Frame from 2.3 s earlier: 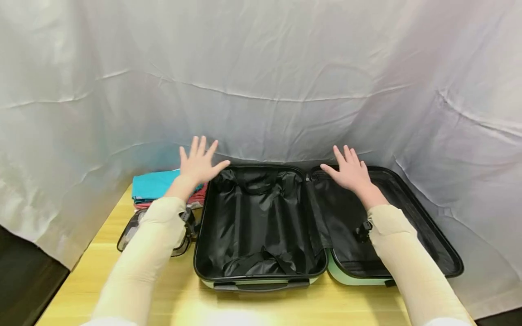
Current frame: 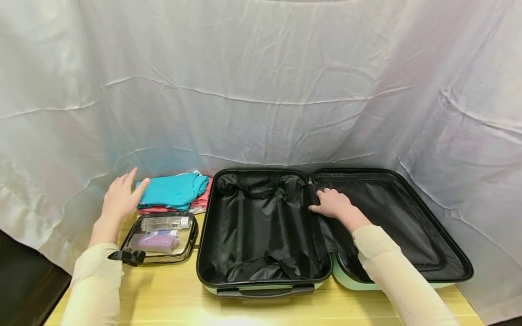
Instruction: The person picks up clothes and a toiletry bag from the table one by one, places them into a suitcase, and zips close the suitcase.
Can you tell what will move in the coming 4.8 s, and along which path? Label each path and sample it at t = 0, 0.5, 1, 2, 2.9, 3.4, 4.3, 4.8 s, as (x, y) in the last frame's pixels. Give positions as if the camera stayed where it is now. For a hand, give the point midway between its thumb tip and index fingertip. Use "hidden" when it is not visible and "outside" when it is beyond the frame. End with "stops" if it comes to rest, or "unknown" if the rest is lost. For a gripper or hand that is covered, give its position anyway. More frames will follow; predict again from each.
left hand: (143, 173) (139, 177) (142, 180) (148, 170) (155, 183) (158, 184) (164, 182) (165, 177)

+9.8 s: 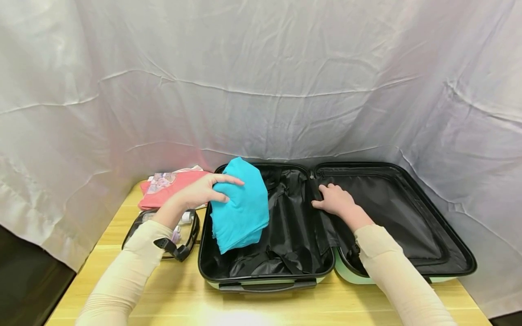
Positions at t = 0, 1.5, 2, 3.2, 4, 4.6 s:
folded turquoise garment: (240, 206) (239, 223) stops
left hand: (238, 193) (236, 211) (235, 212) (241, 205) (247, 225) (248, 226)

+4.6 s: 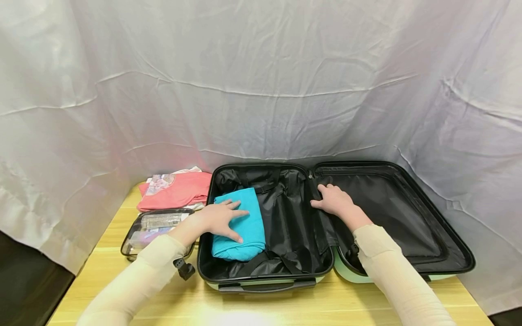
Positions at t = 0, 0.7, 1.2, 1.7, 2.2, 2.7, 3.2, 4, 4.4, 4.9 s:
left hand: (247, 226) (240, 216) (226, 204) (206, 189) (182, 176) (155, 169) (143, 175) (146, 185) stops

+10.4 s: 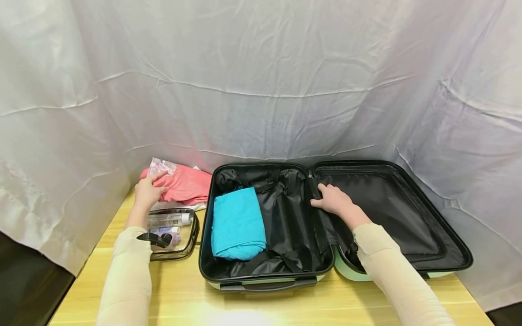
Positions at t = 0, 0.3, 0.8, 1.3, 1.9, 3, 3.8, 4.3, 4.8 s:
folded pink garment with floral patch: (179, 182) (180, 183) (182, 188) (184, 188) (185, 188) (185, 180) (180, 172) (182, 166) (193, 165)
left hand: (168, 179) (170, 181) (178, 188) (181, 191) (181, 191) (179, 178) (171, 168) (170, 162) (179, 160)

